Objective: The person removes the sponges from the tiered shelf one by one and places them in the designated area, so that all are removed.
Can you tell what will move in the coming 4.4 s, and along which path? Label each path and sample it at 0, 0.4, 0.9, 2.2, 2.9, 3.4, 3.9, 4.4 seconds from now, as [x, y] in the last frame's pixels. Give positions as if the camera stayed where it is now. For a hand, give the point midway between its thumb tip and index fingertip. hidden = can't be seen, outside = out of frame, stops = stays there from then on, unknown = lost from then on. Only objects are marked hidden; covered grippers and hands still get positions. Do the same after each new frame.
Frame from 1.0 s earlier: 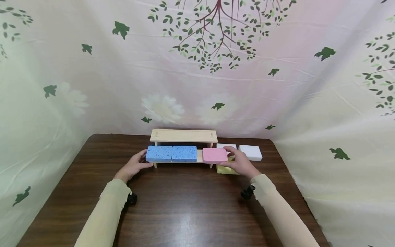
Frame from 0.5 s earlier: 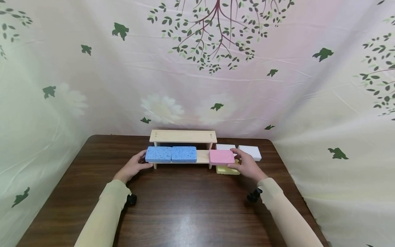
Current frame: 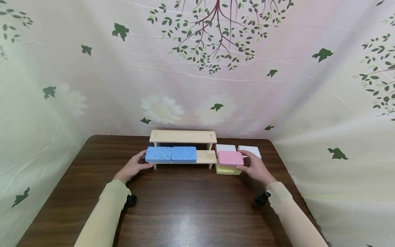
pink sponge: [230, 158] [237, 160] [244, 161] [255, 168] stops
right hand: [241, 160] [248, 161] [255, 162] [267, 169] stops

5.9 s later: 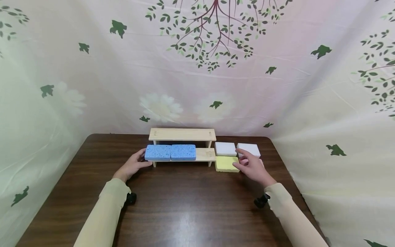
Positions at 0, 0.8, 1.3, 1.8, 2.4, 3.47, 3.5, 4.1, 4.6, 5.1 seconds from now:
blue sponge: [183, 152] [183, 152] [183, 152] [183, 152] [183, 153] [187, 152] [187, 152] [194, 154] [203, 158] [209, 162]
right hand: [237, 158] [206, 155] [200, 152] [197, 152] [194, 152] [197, 152] [197, 153] [205, 156] [215, 159] [220, 164]

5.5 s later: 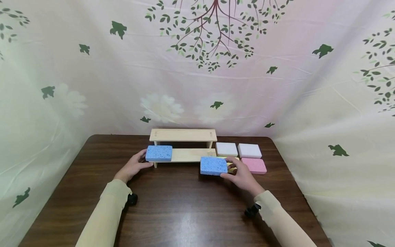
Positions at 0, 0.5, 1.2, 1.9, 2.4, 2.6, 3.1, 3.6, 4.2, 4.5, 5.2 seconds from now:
blue sponge: [214, 166] [218, 169] [226, 175] [231, 180] stops
right hand: [225, 169] [230, 172] [238, 178] [242, 183] [244, 183] [245, 184] [245, 184] [244, 183] [245, 183] [245, 183] [242, 175]

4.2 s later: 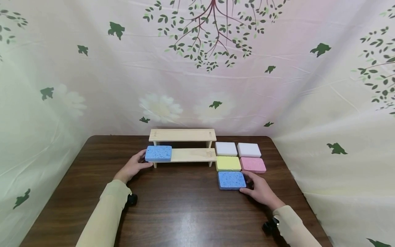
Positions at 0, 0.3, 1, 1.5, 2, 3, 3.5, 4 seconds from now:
right hand: [244, 182] [244, 182] [241, 174] [222, 166] [204, 163] [182, 158] [177, 156] [171, 153]

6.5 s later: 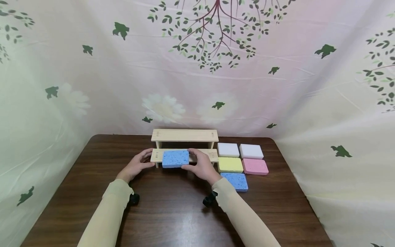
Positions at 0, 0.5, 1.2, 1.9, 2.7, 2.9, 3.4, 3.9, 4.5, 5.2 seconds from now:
blue sponge: [175, 159] [181, 160] [192, 162] [206, 165] [226, 168] [231, 170] [244, 172] [255, 177] [262, 181] [263, 183]
right hand: [186, 159] [192, 159] [204, 163] [217, 167] [239, 171] [244, 172] [258, 174] [270, 179] [276, 183] [276, 185]

